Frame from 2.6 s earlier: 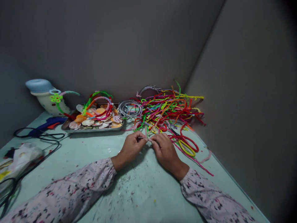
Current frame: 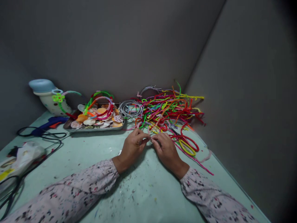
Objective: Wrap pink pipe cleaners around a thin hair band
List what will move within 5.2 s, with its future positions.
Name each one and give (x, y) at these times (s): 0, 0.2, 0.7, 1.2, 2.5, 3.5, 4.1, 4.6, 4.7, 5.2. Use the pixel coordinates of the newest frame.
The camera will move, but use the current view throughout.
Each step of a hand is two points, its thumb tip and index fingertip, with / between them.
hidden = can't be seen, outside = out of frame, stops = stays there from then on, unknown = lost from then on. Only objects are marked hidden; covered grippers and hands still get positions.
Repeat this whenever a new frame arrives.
left hand: (148, 139)/(151, 138) (148, 139)/(151, 138) (148, 139)/(150, 138) (149, 139)/(150, 137) (149, 138)/(150, 137) (147, 137)/(148, 141) (147, 136)/(146, 142) (146, 135)/(145, 144) stops

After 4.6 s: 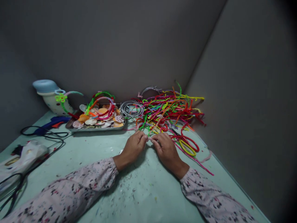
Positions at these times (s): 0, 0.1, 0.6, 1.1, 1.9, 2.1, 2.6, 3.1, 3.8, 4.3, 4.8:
left hand: (146, 135)/(145, 144) (146, 135)/(145, 144) (147, 135)/(145, 145) (148, 135)/(145, 145) (146, 138)/(152, 138) stops

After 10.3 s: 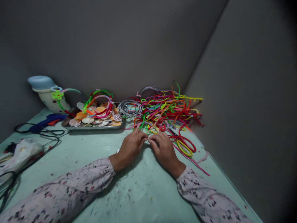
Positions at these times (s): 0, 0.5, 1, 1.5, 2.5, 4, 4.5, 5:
left hand: (146, 139)/(147, 139) (146, 138)/(147, 138) (145, 138)/(146, 140) (145, 138)/(145, 141) (145, 137)/(144, 144) (144, 133)/(144, 145) (146, 139)/(148, 137) (146, 139)/(147, 139)

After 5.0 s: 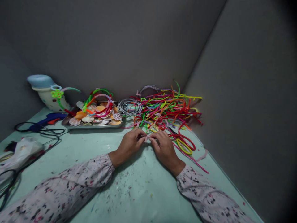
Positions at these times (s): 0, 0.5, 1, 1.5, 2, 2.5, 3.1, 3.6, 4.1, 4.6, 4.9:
left hand: (146, 137)/(146, 137) (147, 137)/(146, 139) (147, 137)/(146, 138) (146, 138)/(144, 140) (147, 138)/(145, 140) (145, 137)/(143, 142) (145, 139)/(149, 135) (146, 138)/(150, 136) (146, 137)/(149, 135) (146, 138)/(148, 138) (146, 137)/(147, 138)

